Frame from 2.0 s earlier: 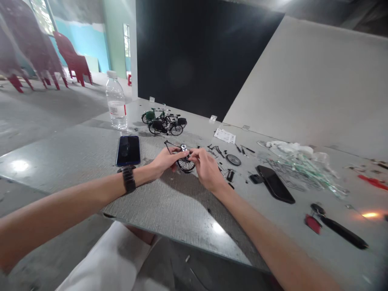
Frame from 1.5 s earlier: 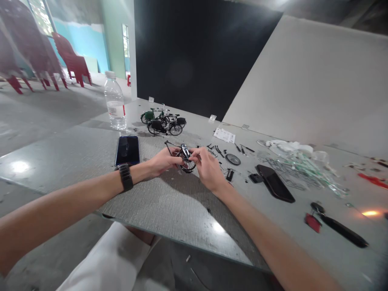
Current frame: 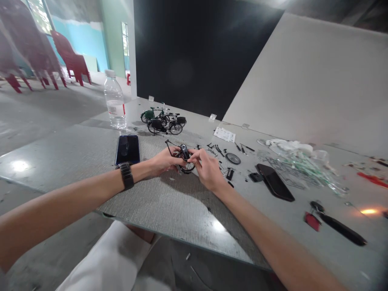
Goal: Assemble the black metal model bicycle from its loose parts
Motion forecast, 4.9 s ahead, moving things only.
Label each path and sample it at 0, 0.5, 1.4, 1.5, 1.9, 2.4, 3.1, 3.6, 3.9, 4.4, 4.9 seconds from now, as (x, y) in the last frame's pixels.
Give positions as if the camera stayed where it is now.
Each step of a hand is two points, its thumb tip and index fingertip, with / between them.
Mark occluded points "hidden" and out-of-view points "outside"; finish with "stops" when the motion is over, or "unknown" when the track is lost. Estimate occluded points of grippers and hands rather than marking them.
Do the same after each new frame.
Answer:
left hand: (189, 165)/(190, 157) (187, 167)/(191, 157) (187, 166)/(189, 158) (187, 165)/(189, 158) (188, 165)/(188, 159) (188, 164)/(190, 156) (189, 167)/(189, 159) (190, 161)/(189, 153) (189, 157)/(186, 149) (188, 149)/(187, 151) (188, 152)/(187, 146)
right hand: (191, 157)/(190, 160) (191, 158)/(191, 160) (193, 161)/(187, 160) (194, 160)/(187, 158) (193, 158)/(189, 160) (192, 158)/(189, 161) (192, 160)/(189, 164) (191, 157)/(190, 158) (190, 154)/(193, 150) (187, 158)/(190, 153) (185, 161)/(190, 150)

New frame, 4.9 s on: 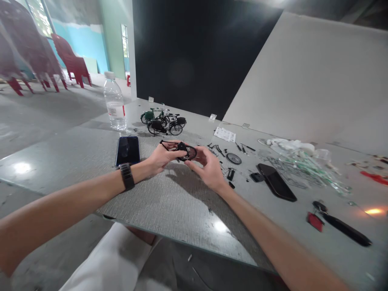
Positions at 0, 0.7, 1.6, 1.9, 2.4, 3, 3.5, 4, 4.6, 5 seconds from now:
left hand: (188, 153)/(187, 147) (186, 162)/(185, 156) (187, 164)/(189, 156) (188, 163)/(191, 150) (190, 163)/(190, 150) (189, 163)/(182, 155) (189, 162)/(183, 155) (191, 158)/(189, 148) (190, 155)/(190, 156) (186, 147)/(186, 159)
right hand: (185, 162)/(190, 151) (186, 168)/(188, 154) (188, 164)/(190, 151) (189, 162)/(192, 150) (188, 164)/(189, 157) (190, 164)/(189, 159) (189, 164)/(191, 155) (193, 156)/(193, 149) (191, 155)/(194, 145) (190, 161)/(185, 162)

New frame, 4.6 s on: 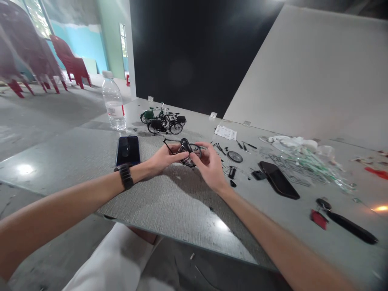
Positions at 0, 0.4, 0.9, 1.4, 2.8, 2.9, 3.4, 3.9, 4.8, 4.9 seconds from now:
left hand: (191, 154)/(190, 155) (187, 145)/(186, 158) (187, 145)/(186, 160) (188, 148)/(187, 162) (187, 155)/(185, 153) (187, 154)/(184, 152) (186, 151)/(183, 149) (187, 153)/(182, 146) (191, 162)/(193, 156) (191, 161)/(192, 157)
right hand: (191, 154)/(195, 144) (190, 160)/(186, 161) (189, 162)/(184, 163) (188, 164)/(184, 166) (185, 164)/(188, 154) (186, 163)/(189, 154) (186, 156)/(191, 149) (183, 160)/(192, 150) (190, 155)/(188, 146) (190, 155)/(187, 146)

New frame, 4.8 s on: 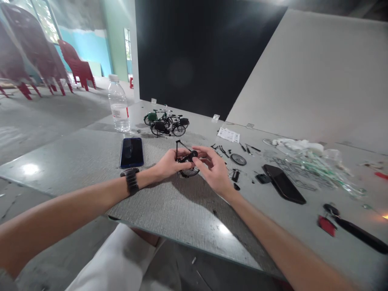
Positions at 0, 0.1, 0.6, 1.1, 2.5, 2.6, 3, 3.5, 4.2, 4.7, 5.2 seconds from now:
left hand: (195, 165)/(196, 159) (195, 164)/(196, 160) (196, 165)/(194, 165) (201, 172)/(196, 171) (193, 157)/(191, 139) (192, 154)/(188, 139) (190, 152)/(184, 138) (190, 153)/(186, 142) (191, 156)/(186, 144) (190, 151)/(185, 141) (192, 156)/(190, 142)
right hand: (194, 158)/(191, 149) (194, 158)/(191, 149) (196, 154)/(193, 154) (198, 152)/(197, 162) (198, 150)/(197, 150) (194, 155)/(196, 151) (189, 169)/(182, 165) (184, 169)/(178, 167) (185, 169)/(181, 171) (192, 165)/(184, 157) (198, 154)/(195, 147)

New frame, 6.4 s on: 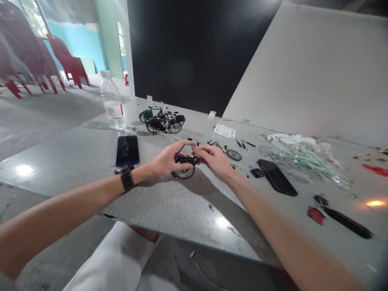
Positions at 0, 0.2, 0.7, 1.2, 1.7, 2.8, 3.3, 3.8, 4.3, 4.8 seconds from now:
black model bicycle frame with wheel: (185, 161) (183, 158) (181, 157) (180, 157) (180, 157) (181, 158) (181, 159) (181, 158) (180, 156) (178, 152)
small black screwdriver: hidden (204, 146) (219, 153) (199, 154) stops
left hand: (193, 165)/(196, 145) (191, 162)/(194, 142) (189, 159)/(189, 140) (188, 159)/(188, 140) (188, 159)/(187, 140) (189, 160)/(187, 140) (189, 161)/(189, 141) (189, 159)/(189, 141) (188, 154)/(185, 139) (183, 146)/(181, 137)
right hand: (194, 148)/(191, 155) (204, 142)/(200, 148) (220, 151)/(216, 154) (203, 157)/(201, 153) (207, 155)/(203, 153) (221, 152)/(213, 148) (221, 150)/(215, 149) (222, 151)/(219, 149) (213, 152)/(210, 150) (206, 152)/(201, 152)

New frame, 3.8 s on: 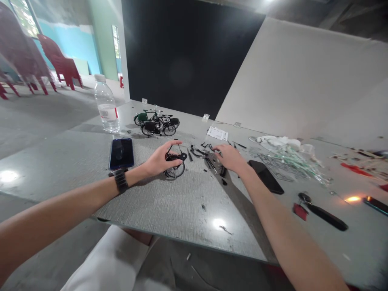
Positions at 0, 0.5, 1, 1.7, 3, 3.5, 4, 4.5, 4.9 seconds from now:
black model bicycle frame with wheel: (175, 160) (174, 158) (172, 154) (174, 151) (177, 154) stops
left hand: (182, 161)/(182, 143) (181, 156)/(179, 141) (177, 149)/(175, 140) (182, 152)/(175, 125) (183, 157)/(179, 156) (183, 159)/(179, 158) stops
right hand: (215, 153)/(212, 151) (206, 154)/(203, 152) (199, 154)/(195, 154) (173, 158)/(176, 162) (204, 149)/(195, 141) (206, 153)/(202, 153) (203, 151)/(196, 146) (210, 147)/(206, 145) (215, 153)/(212, 154)

